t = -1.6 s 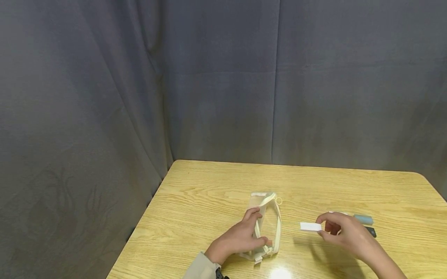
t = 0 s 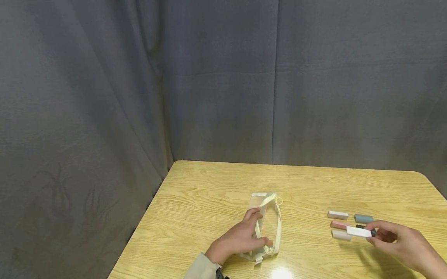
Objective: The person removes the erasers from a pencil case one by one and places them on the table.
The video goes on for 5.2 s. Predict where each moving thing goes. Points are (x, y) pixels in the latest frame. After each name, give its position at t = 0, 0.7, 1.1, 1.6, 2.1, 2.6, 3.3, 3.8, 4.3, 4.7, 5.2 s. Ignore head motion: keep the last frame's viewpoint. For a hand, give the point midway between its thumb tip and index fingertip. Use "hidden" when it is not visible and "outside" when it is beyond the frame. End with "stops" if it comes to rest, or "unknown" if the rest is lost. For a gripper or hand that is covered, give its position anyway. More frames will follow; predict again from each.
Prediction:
white rectangular eraser: (359, 232) (368, 234) (370, 236) (369, 240) stops
right hand: (359, 231) (368, 233) (370, 234) (368, 236) (369, 236) (367, 235) (363, 231) (354, 227) (339, 224) (327, 221) (313, 221)

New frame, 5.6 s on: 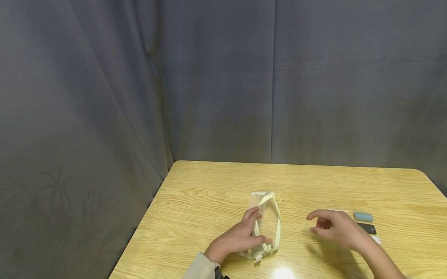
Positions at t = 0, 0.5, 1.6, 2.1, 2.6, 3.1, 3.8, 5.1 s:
right hand: (304, 220) (294, 221) (280, 226) (275, 229) (272, 232) (269, 235) (268, 238) (271, 234)

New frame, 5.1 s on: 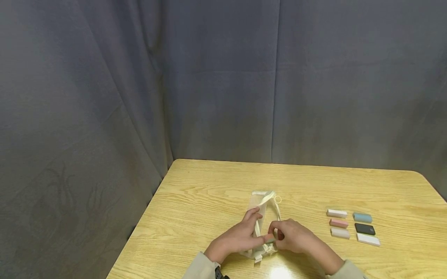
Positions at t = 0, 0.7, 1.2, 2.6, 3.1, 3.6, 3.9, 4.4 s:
orange and green eraser: (269, 238) (270, 237) (274, 233) (296, 225) (307, 226) (318, 229) (325, 232) (337, 236)
right hand: (271, 234) (273, 233) (277, 228) (298, 222) (308, 223) (319, 226) (326, 228) (337, 232)

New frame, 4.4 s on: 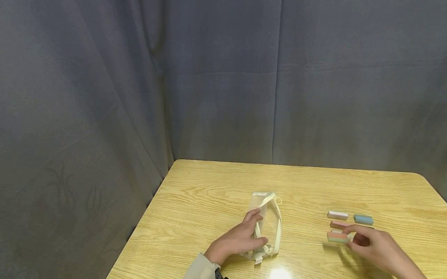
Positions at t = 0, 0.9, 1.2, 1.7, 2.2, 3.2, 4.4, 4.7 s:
orange and green eraser: (338, 237) (357, 242) (362, 245) (369, 249) (372, 252) (371, 253) hidden hidden
right hand: (338, 234) (356, 238) (362, 241) (369, 243) (369, 246) (367, 246) (334, 229) (324, 228)

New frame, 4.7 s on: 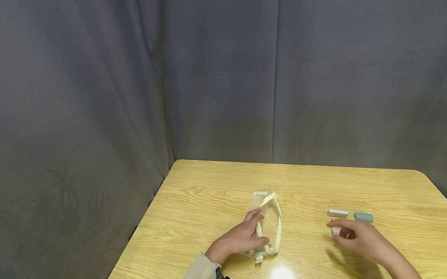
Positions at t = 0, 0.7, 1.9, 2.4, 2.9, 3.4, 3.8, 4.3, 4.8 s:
gray-beige eraser: hidden hidden (265, 251) (265, 251) (266, 250) (274, 236) (289, 229) (304, 228) (319, 230)
translucent mesh pencil case with cream trim: (265, 224) (264, 224) (263, 228) (264, 227) (264, 227) (262, 223) (256, 221) stops
left hand: (265, 221) (265, 223) (262, 228) (261, 229) (264, 227) (261, 220) (263, 217) (266, 215) (266, 211)
right hand: (324, 226) (294, 224) (266, 241) (265, 245) (268, 246) (278, 232) (293, 225) (307, 225) (321, 227)

